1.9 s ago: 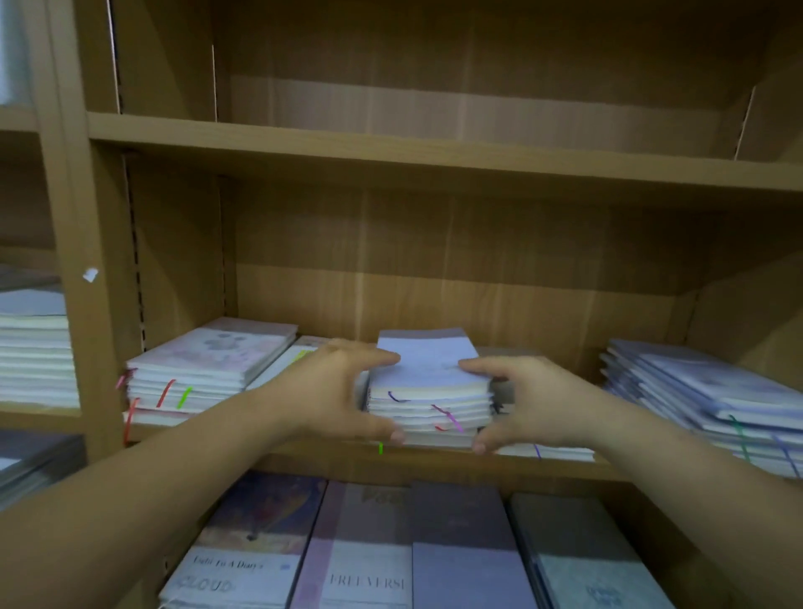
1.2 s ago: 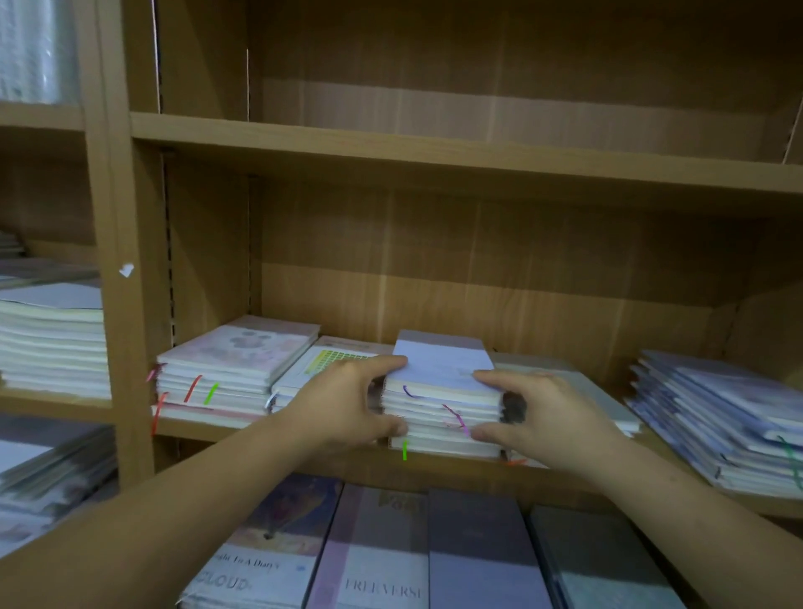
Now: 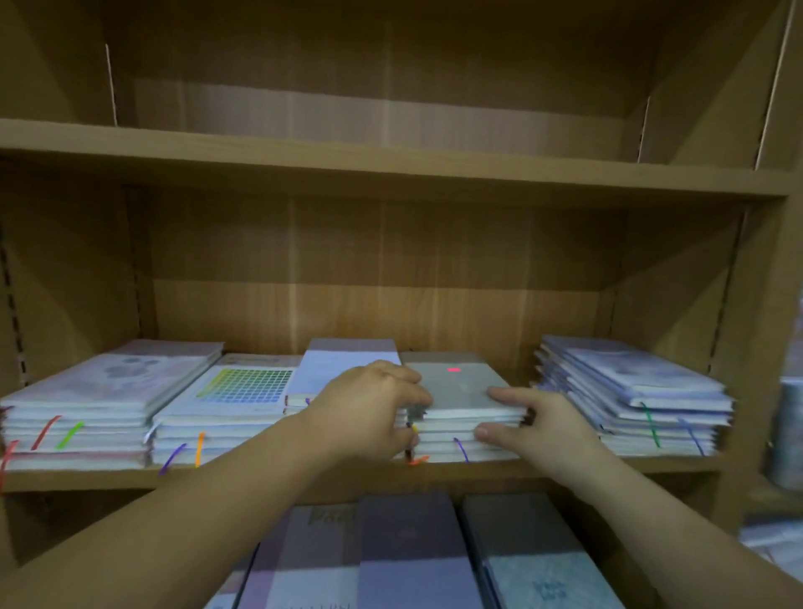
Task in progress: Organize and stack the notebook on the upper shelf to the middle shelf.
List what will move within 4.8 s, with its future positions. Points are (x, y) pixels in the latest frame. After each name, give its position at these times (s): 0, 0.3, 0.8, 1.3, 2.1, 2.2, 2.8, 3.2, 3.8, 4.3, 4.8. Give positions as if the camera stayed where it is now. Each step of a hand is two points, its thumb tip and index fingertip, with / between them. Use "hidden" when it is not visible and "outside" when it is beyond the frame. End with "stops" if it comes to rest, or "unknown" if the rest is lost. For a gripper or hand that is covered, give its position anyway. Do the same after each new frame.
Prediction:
stack of lavender notebooks with misty landscape cover: (634, 374) (634, 374) (634, 374) (634, 374) (634, 374) (634, 374) (641, 369) (642, 374) (642, 373) (652, 367) (670, 337)
left hand: (423, 428)/(436, 392) (429, 417)/(417, 405) (372, 425)/(382, 379) (254, 415)/(256, 372) (490, 404)/(502, 368) (558, 411)/(568, 382) (613, 384)/(615, 382) (600, 378)/(609, 375) (598, 379)/(599, 381) (658, 351)/(636, 373) (648, 354)/(638, 361)
right hand: (474, 439)/(487, 396) (475, 432)/(483, 397) (451, 399)/(471, 364) (329, 420)/(356, 375) (503, 356)/(505, 343) (596, 351)/(594, 337) (661, 406)/(652, 375) (658, 413)/(652, 373) (657, 398)/(648, 378) (695, 382)/(669, 364) (741, 354)/(732, 337)

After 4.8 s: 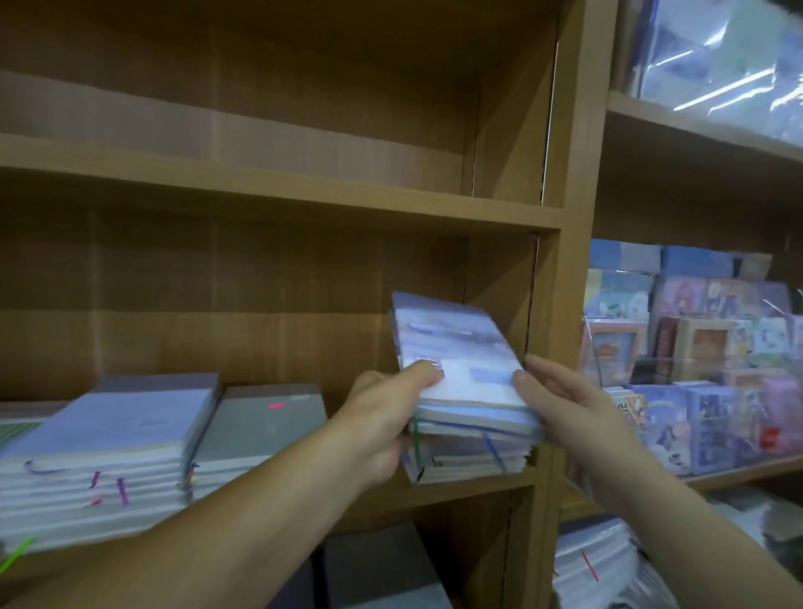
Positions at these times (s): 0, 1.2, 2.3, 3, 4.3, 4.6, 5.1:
stack of lavender notebooks with misty landscape cover: (462, 362) outside outside outside outside outside outside
left hand: (443, 379)/(440, 386) outside outside outside outside outside outside
right hand: (517, 375)/(519, 359) outside outside outside outside/(57, 254) outside outside/(12, 230)

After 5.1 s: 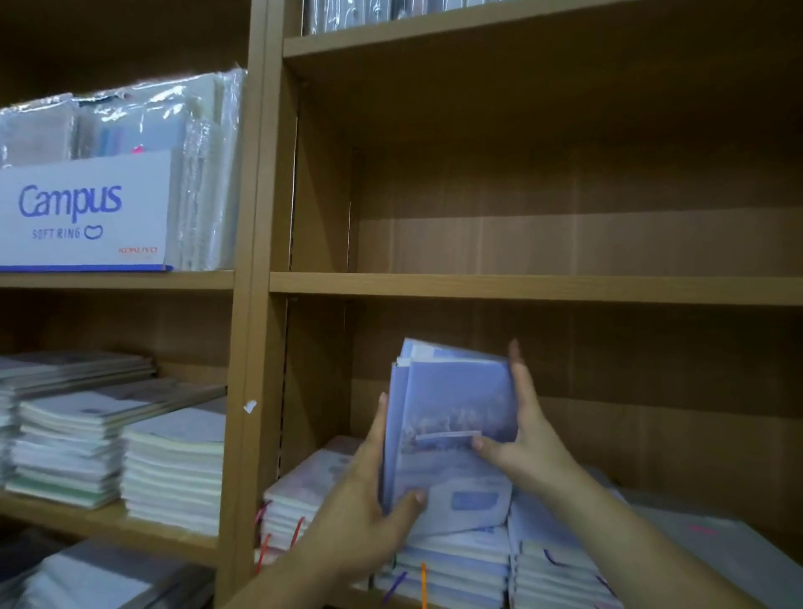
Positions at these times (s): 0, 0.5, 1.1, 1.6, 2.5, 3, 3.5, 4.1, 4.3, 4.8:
stack of lavender notebooks with misty landscape cover: (452, 439) (459, 439) (447, 443) (453, 415) (339, 452) (344, 449) (328, 462) (327, 458) (329, 457) (333, 456)
left hand: (435, 484)/(388, 391) (443, 497)/(382, 411) (428, 471)/(380, 405) (426, 450)/(398, 374) (320, 478)/(299, 424) (319, 478)/(299, 413) (275, 496)/(265, 462) (279, 497)/(264, 466) (280, 493)/(257, 478) (280, 487)/(253, 502)
right hand: (463, 435)/(515, 341) (477, 437)/(509, 342) (459, 447)/(502, 369) (466, 440)/(498, 363) (382, 429)/(385, 417) (390, 424)/(403, 411) (327, 465)/(376, 436) (323, 484)/(377, 429) (317, 509)/(377, 430) (320, 503)/(375, 429)

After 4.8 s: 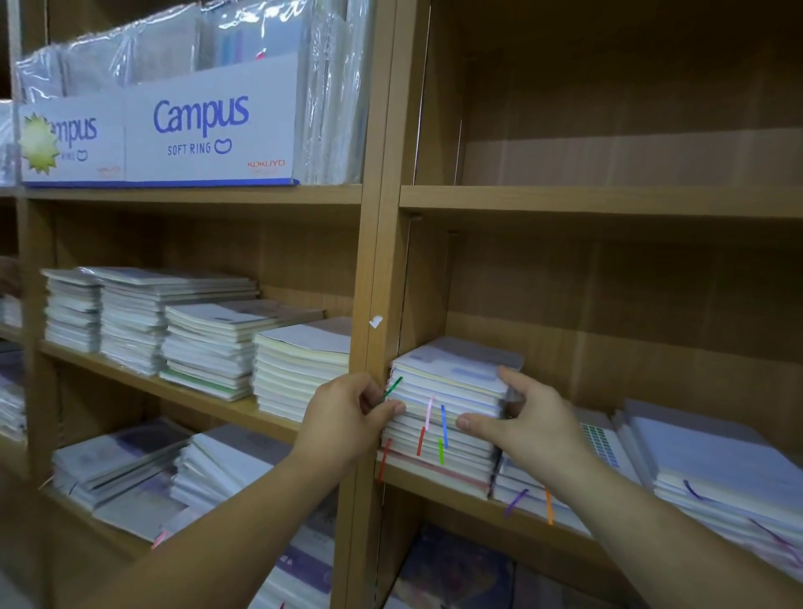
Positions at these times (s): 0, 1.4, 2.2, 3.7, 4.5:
stack of lavender notebooks with misty landscape cover: (457, 377) (467, 373) (492, 375) (556, 424) (544, 422)
left hand: (404, 399)/(381, 409) (442, 380)/(444, 362) (448, 358)/(451, 347) (551, 441)/(540, 426) (501, 445)/(497, 389)
right hand: (452, 416)/(494, 356) (497, 369)/(504, 388) (535, 371)/(550, 363) (634, 488)/(629, 444) (574, 455)/(573, 433)

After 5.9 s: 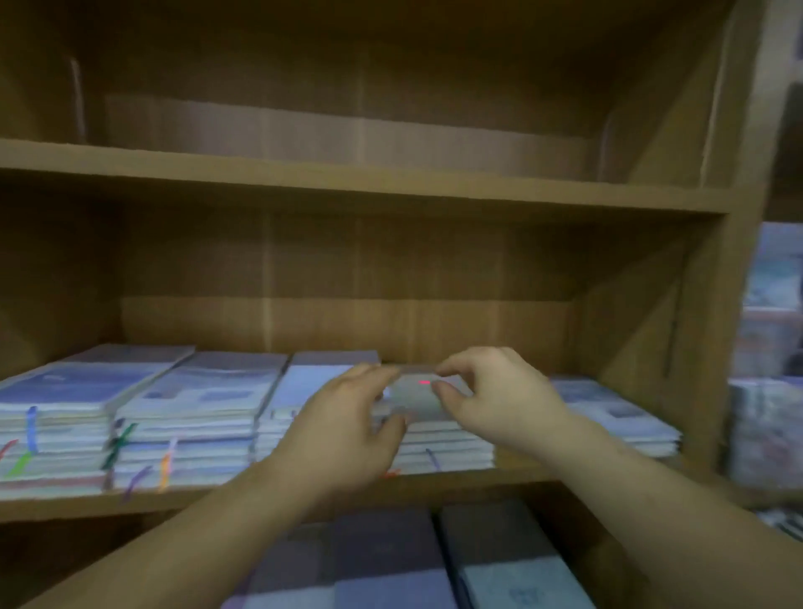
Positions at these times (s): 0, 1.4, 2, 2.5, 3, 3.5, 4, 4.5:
stack of blue notebooks with photo collage cover: (611, 416) (607, 427) (590, 342) (575, 371) (572, 367) (556, 422) (539, 416) (528, 415)
left hand: (407, 415)/(402, 373) (593, 434)/(596, 434) (548, 390)/(538, 365) (538, 365)/(497, 287) (530, 385)/(505, 298) (498, 397)/(504, 394) (508, 450)/(495, 413) (480, 468)/(471, 405)
right hand: (433, 381)/(433, 371) (626, 443)/(629, 430) (605, 363)/(651, 298) (570, 381)/(626, 314) (578, 390)/(605, 320) (578, 418)/(553, 393) (546, 412)/(554, 391) (543, 462)/(547, 422)

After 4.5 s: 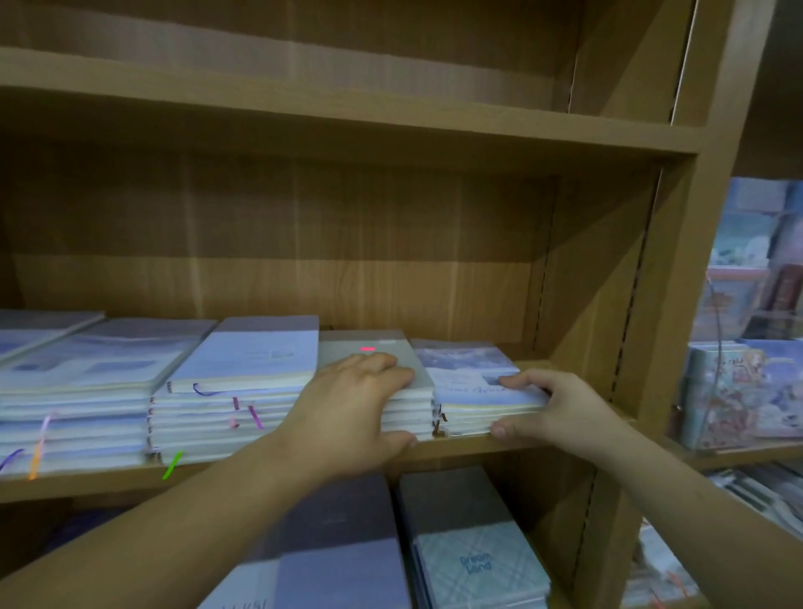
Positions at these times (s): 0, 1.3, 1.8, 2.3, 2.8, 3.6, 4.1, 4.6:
left hand: (417, 442)/(414, 372) (455, 437)/(449, 396) (336, 434)/(344, 408) (205, 513)/(226, 496) outside (158, 479)/(138, 492) (171, 458)/(150, 472) (159, 456)/(147, 454)
right hand: (490, 433)/(499, 390) (517, 409)/(512, 376) (492, 406)/(511, 364) (253, 443)/(266, 445) (39, 544)/(77, 518) (214, 406)/(232, 378) (206, 378)/(215, 374) (219, 386)/(238, 361)

